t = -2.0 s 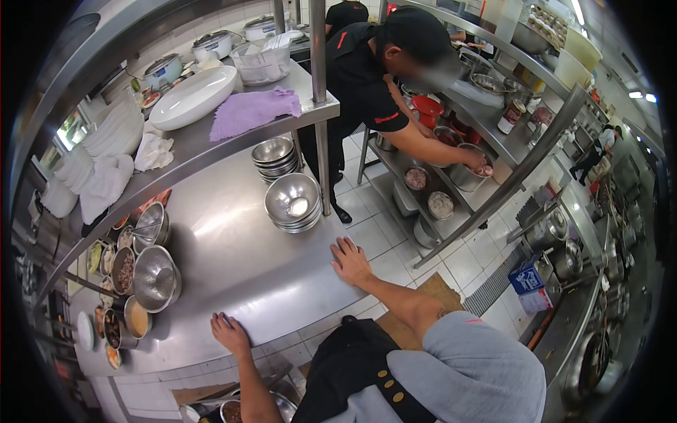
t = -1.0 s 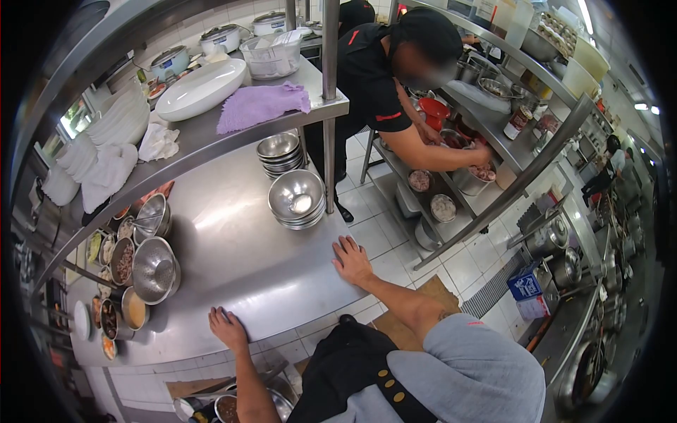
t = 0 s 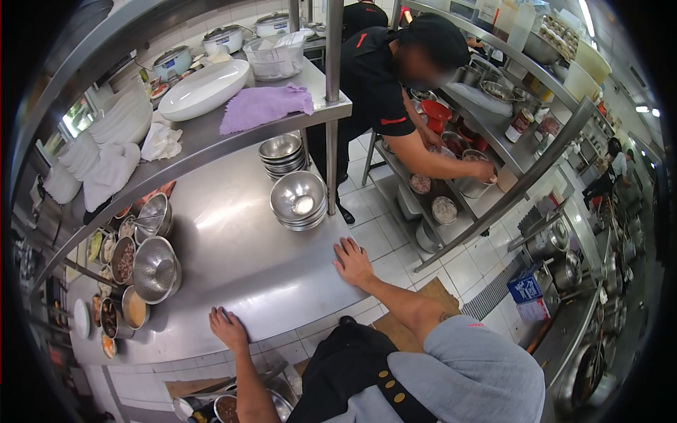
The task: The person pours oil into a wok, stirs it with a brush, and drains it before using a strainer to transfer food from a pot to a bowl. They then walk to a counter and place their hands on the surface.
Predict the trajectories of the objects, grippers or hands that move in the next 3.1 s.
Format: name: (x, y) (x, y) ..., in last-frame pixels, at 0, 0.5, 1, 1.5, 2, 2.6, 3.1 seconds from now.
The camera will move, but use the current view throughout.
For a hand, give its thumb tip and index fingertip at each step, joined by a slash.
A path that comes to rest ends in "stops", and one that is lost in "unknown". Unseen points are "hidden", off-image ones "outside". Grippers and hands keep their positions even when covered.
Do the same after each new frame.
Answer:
left hand: (230, 313)/(220, 307) (225, 315)/(215, 310) (246, 333)/(233, 326) outside outside outside (526, 422)/(527, 422)
right hand: (337, 260)/(338, 243) (332, 264)/(330, 246) (331, 266)/(329, 251) (331, 278)/(323, 263) (369, 412)/(360, 413) outside outside

